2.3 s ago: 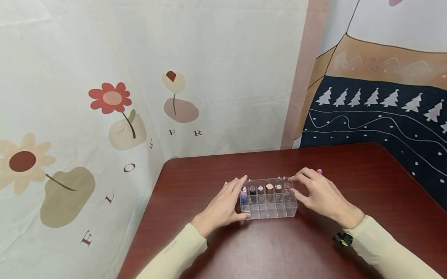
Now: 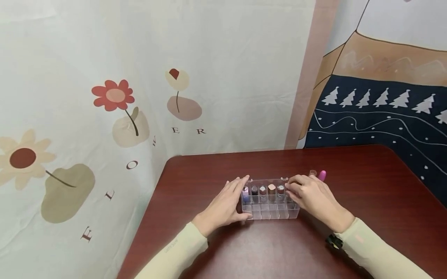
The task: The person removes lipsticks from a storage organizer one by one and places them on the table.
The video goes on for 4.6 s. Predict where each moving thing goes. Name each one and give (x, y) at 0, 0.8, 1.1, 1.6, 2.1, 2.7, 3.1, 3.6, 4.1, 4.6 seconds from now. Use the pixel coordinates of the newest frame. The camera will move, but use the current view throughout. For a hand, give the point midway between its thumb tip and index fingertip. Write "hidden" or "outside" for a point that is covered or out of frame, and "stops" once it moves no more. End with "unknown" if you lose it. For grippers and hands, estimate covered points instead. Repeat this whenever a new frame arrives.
rose-gold lipstick with clear cap: (289, 191) (289, 191) (291, 190) (292, 189) (292, 187) (292, 186) (291, 185) (293, 183) (296, 180) (305, 178)
right hand: (282, 189) (281, 189) (282, 189) (284, 189) (284, 186) (286, 183) (287, 181) (290, 178) (295, 175) (301, 170)

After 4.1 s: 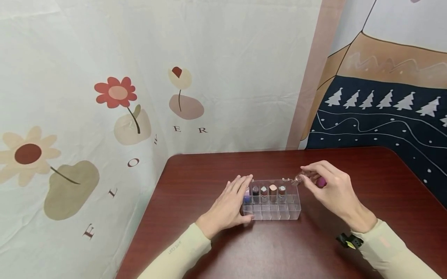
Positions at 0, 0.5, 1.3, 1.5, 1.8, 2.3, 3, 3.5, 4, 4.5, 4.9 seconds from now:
rose-gold lipstick with clear cap: (298, 181) (306, 179) (322, 179) (325, 181) (330, 181) (332, 182) (333, 182) (333, 180) stops
right hand: (297, 176) (303, 171) (322, 173) (324, 173) (328, 174) (329, 175) (330, 176) (329, 175) (329, 175) (329, 173) (329, 171)

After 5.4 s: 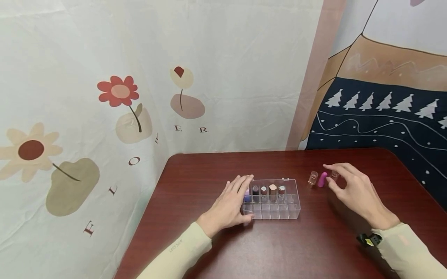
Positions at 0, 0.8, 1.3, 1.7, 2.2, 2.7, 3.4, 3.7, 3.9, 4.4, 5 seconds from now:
right hand: (320, 175) (297, 184) (287, 187) (283, 189) (281, 190) (277, 192) (277, 190) (278, 190) (278, 189) (279, 188) (282, 183)

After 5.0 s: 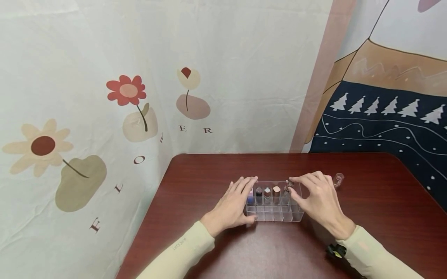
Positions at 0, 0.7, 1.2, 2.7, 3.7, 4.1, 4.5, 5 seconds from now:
silver lipstick with clear cap: (288, 189) (300, 184) (311, 183) (348, 182) stops
right hand: (286, 185) (299, 181) (308, 180) (343, 181) (348, 179) stops

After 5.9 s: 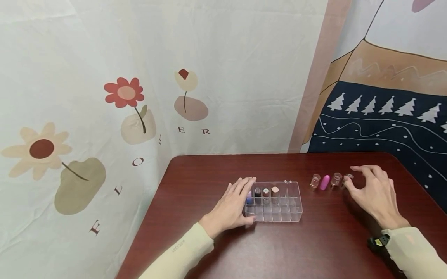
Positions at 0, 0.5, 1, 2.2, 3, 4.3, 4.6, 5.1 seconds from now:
right hand: (344, 175) (338, 174) (333, 176) (297, 185) (270, 192) stops

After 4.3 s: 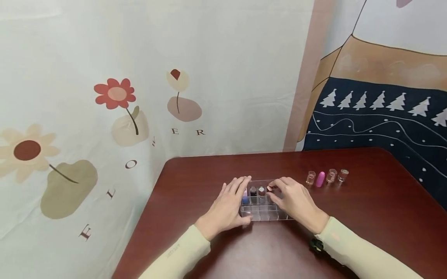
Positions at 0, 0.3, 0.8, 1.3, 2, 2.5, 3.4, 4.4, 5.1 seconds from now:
dark red lipstick with shiny copper top: (270, 192) (269, 192) (270, 193) (271, 192) (272, 190) (275, 188) (288, 182) (302, 175) (312, 181)
right hand: (264, 192) (264, 191) (264, 192) (265, 191) (265, 190) (267, 188) (280, 182) (300, 173) (309, 178)

